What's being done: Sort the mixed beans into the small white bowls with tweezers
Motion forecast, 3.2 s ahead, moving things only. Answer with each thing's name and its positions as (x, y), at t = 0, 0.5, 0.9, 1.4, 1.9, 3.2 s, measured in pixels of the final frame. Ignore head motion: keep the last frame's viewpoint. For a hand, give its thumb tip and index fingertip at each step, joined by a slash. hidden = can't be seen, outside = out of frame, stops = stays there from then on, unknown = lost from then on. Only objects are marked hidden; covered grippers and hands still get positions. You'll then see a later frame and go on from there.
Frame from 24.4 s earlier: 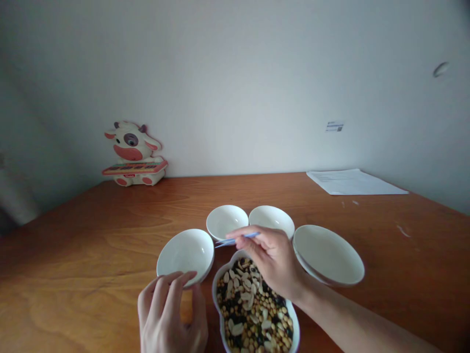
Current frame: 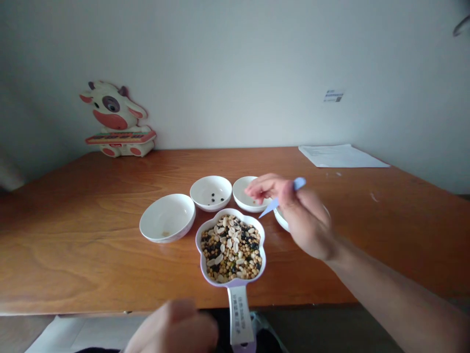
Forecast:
light blue tweezers: (282, 197) (251, 224) (243, 228) (250, 222) stops
right hand: (289, 185)/(254, 199) (246, 229)/(235, 233) (234, 234)/(232, 234) (242, 223)/(243, 230) stops

